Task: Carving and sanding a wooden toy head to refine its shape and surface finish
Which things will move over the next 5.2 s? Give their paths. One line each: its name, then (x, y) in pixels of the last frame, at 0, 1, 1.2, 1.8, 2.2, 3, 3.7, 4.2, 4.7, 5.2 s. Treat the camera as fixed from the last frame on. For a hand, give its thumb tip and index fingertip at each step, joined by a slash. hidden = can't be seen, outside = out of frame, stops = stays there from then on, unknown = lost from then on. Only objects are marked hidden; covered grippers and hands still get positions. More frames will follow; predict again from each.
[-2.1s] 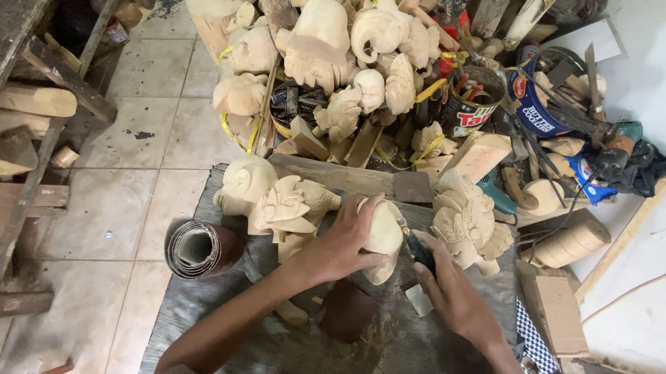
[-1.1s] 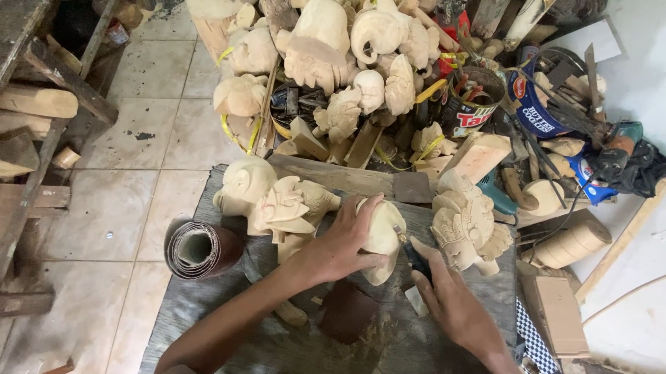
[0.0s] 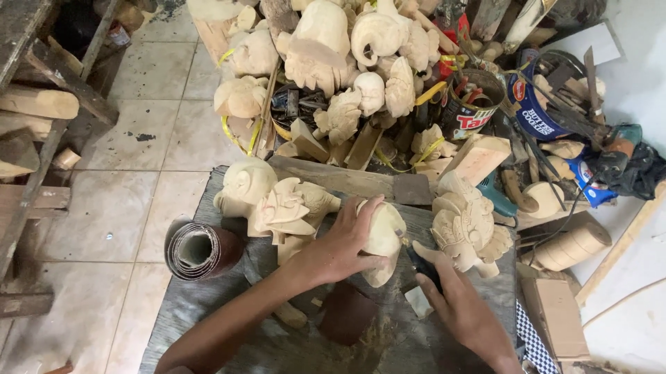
black-handled carving knife: (423, 265) (462, 249) (454, 263) (448, 268) (438, 271) (422, 295) (420, 312) stops
small pale sandpaper piece: (418, 302) (418, 302) (418, 302) (418, 302) (418, 302) (418, 302) (435, 252) (379, 243) (371, 240) (385, 227)
left hand: (381, 262)/(378, 198) (385, 260)/(378, 195) (383, 257)/(375, 192) (383, 253)/(375, 189) (382, 259)/(377, 194) (380, 259)/(375, 194) (388, 267)/(361, 205) (396, 275)/(373, 205) stops
right hand: (420, 278)/(416, 248) (446, 280)/(463, 226) (442, 303)/(458, 237) (427, 303)/(449, 243) (421, 306)/(446, 245) (442, 321)/(425, 276) (450, 263)/(451, 250) (396, 249)/(381, 245) (387, 255)/(380, 249) (395, 249)/(387, 232)

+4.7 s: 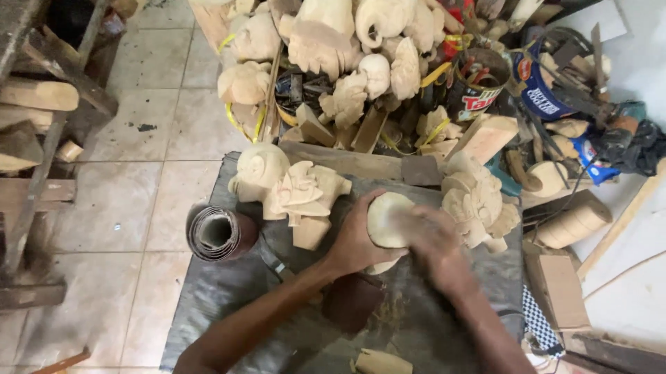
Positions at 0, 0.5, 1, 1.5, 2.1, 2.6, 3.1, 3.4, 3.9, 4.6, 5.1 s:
small pale sandpaper piece: (395, 216) (409, 203) (402, 207) (407, 206) (397, 222) (412, 207) (421, 201) (409, 212) (399, 217) (409, 209) (402, 211)
right hand: (402, 235)/(395, 231) (410, 230)/(401, 213) (413, 223)/(402, 212) (413, 226)/(399, 211) (413, 247)/(392, 229) (418, 217)/(411, 205) (422, 217)/(413, 202) (413, 236)/(401, 219) (417, 229)/(398, 217) (417, 225)/(402, 209) (409, 219)/(404, 211)

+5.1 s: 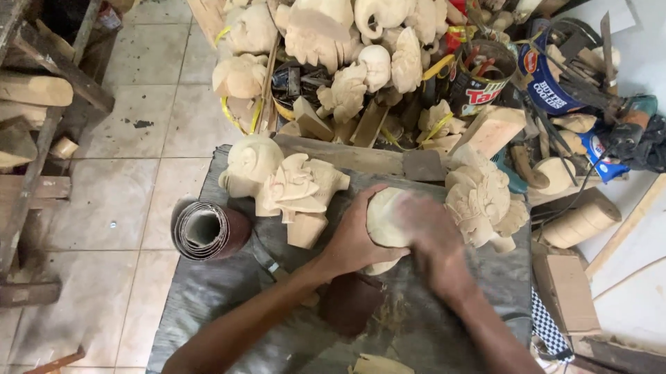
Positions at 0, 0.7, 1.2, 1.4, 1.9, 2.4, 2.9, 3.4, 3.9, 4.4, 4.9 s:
small pale sandpaper piece: (398, 209) (401, 201) (405, 199) (395, 209) (387, 215) (386, 217) (382, 225) (428, 198) (401, 198) stops
right hand: (408, 218)/(402, 210) (416, 214)/(403, 200) (416, 214)/(406, 205) (410, 222)/(400, 215) (400, 233)/(392, 220) (400, 233)/(394, 219) (392, 242)/(380, 229) (449, 216)/(432, 197) (410, 219)/(398, 208) (413, 216)/(400, 202) (411, 214)/(396, 199)

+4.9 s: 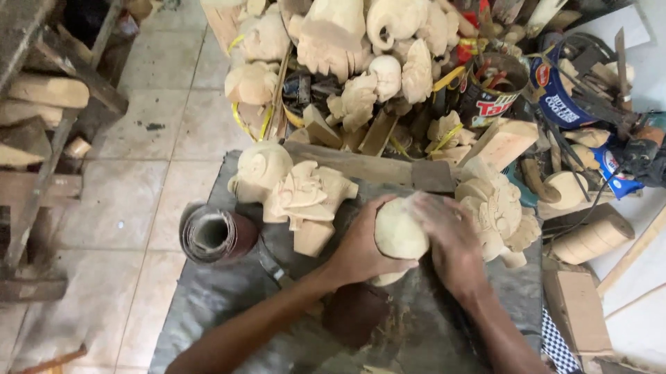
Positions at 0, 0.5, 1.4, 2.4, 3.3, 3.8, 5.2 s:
small pale sandpaper piece: (414, 205) (417, 204) (395, 239) (399, 233) (413, 208) (408, 216) (413, 205)
right hand: (421, 225)/(407, 209) (421, 221)/(413, 210) (404, 257)/(389, 245) (400, 262)/(390, 242) (419, 233)/(405, 214) (414, 237)/(402, 222) (423, 227)/(409, 210)

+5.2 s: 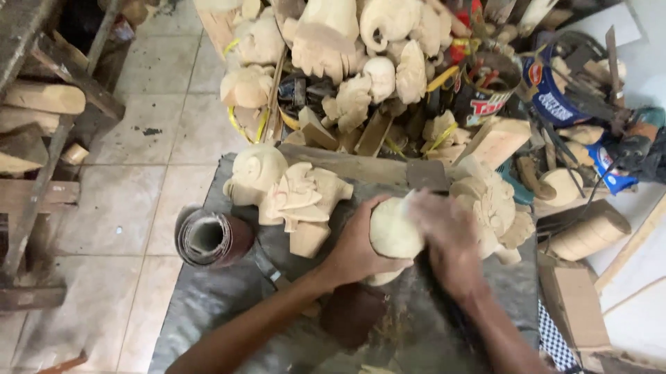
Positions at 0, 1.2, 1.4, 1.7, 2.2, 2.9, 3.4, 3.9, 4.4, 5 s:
small pale sandpaper piece: (411, 204) (389, 228) (387, 225) (396, 224) (398, 220) (392, 229) (393, 226) (402, 223) (399, 221) (411, 206)
right hand: (421, 225)/(408, 208) (401, 246)/(391, 238) (391, 251)/(381, 242) (412, 237)/(402, 232) (414, 241)/(398, 223) (398, 258)/(390, 236) (405, 244)/(389, 232) (409, 242)/(398, 230) (411, 245)/(395, 228) (417, 237)/(401, 219)

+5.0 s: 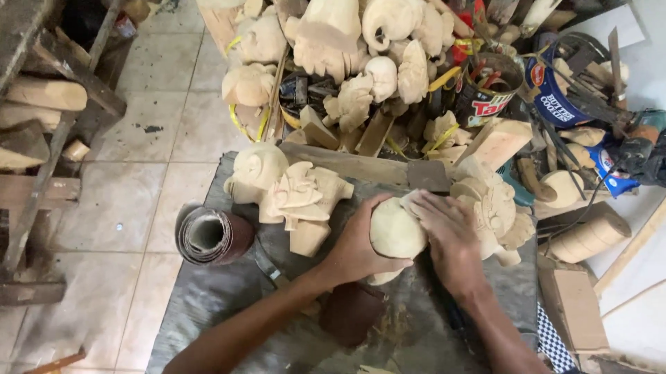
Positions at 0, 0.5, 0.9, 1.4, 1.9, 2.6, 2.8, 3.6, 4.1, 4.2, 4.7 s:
small pale sandpaper piece: (412, 203) (409, 205) (408, 218) (409, 216) (439, 201) (424, 203) (400, 219) (406, 223) (413, 216) (418, 209) (404, 209)
right hand: (418, 233)/(402, 215) (419, 229)/(403, 212) (421, 239)/(406, 221) (423, 239)/(409, 221) (454, 220)/(449, 205) (428, 224)/(424, 206) (399, 246)/(390, 231) (403, 253)/(397, 239) (411, 247)/(404, 223) (418, 234)/(411, 223) (407, 240)/(404, 215)

